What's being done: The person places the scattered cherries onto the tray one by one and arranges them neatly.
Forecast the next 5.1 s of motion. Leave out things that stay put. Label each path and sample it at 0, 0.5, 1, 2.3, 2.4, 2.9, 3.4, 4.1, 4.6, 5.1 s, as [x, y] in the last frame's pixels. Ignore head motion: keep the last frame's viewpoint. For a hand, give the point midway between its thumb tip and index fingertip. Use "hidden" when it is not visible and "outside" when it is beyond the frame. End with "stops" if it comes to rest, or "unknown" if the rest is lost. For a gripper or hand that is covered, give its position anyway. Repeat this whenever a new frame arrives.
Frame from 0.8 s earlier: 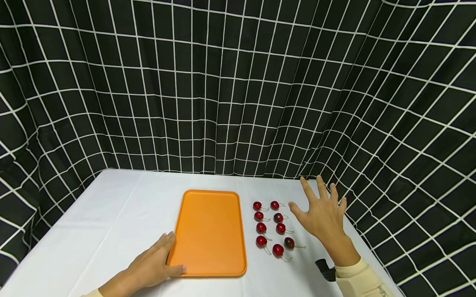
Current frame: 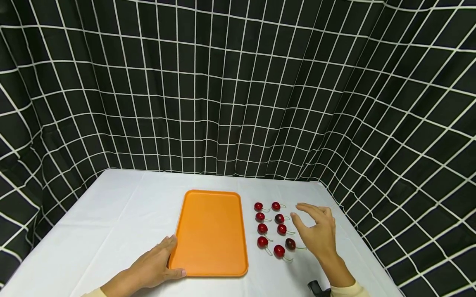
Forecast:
red cherry: [279, 251] [279, 251] [279, 251] [230, 196] [223, 193] [206, 192] [197, 193] [191, 194] stops
right hand: [299, 211] [290, 242] [290, 262] [241, 204] [233, 199] [215, 195] [206, 195] [201, 195] [203, 195] [211, 188]

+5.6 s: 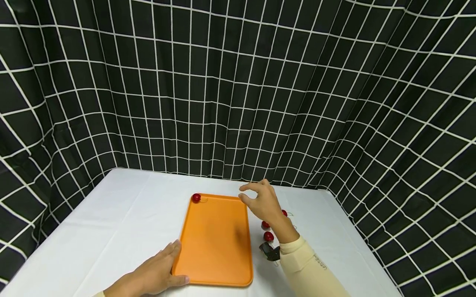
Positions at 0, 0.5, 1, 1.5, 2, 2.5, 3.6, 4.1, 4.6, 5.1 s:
dark red cherry: [298, 254] [298, 254] [298, 254] [298, 254] [297, 255] [295, 254] [271, 211] [238, 200] [218, 196] [204, 198]
right hand: [244, 194] [271, 211] [299, 234] [309, 257] [308, 262] [307, 260] [284, 216] [250, 204] [228, 200] [213, 201]

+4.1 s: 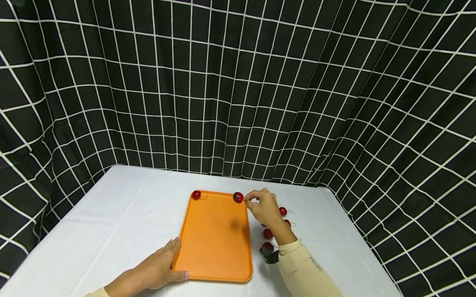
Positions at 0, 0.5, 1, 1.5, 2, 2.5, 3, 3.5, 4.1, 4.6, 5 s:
dark red cherry: [238, 197] [218, 194] [204, 196] [196, 199] stops
right hand: [250, 201] [228, 197] [213, 198] [207, 201] [207, 202] [206, 203] [213, 194] [235, 188] [277, 197] [297, 212] [302, 226]

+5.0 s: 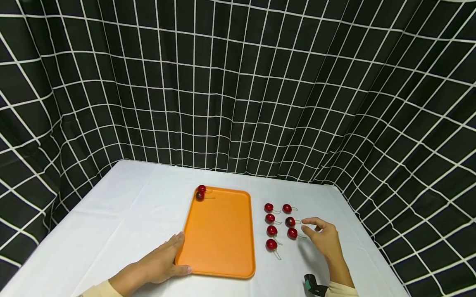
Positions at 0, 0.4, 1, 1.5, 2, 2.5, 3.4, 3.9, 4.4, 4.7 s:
red cherry: [292, 233] [292, 233] [293, 233] [294, 227] [290, 216] [267, 199] [221, 188] [210, 190] [203, 193] [201, 200]
right hand: [307, 224] [305, 234] [305, 239] [306, 234] [302, 221] [281, 204] [233, 190] [222, 192] [215, 195] [212, 201]

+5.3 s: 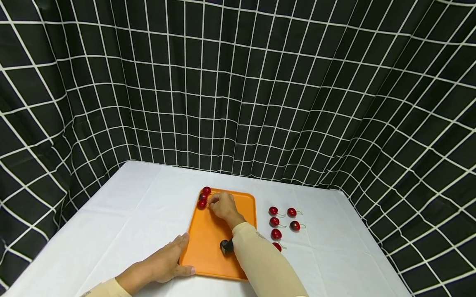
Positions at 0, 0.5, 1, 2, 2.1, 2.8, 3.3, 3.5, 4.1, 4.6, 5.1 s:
red cherry with dark patch: [295, 225] [295, 225] [295, 225] [295, 225] [295, 225] [295, 225] [295, 225] [295, 225] [295, 225] [296, 224] [296, 216]
right hand: [213, 205] [213, 205] [219, 197] [265, 185] [271, 187] [311, 200] [312, 208] [309, 214] [306, 224] [307, 225] [307, 217]

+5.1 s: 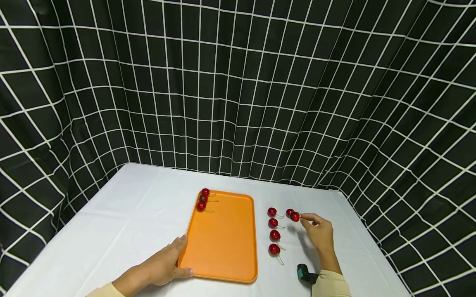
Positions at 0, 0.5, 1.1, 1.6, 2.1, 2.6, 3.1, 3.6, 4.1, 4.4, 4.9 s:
red cherry with dark patch: [295, 216] [292, 203] [265, 191] [238, 189] [219, 194] [208, 201] [200, 207] [198, 213] stops
right hand: [306, 218] [305, 205] [279, 192] [250, 192] [230, 196] [218, 202] [209, 207] [208, 212] [208, 213] [209, 213] [214, 207]

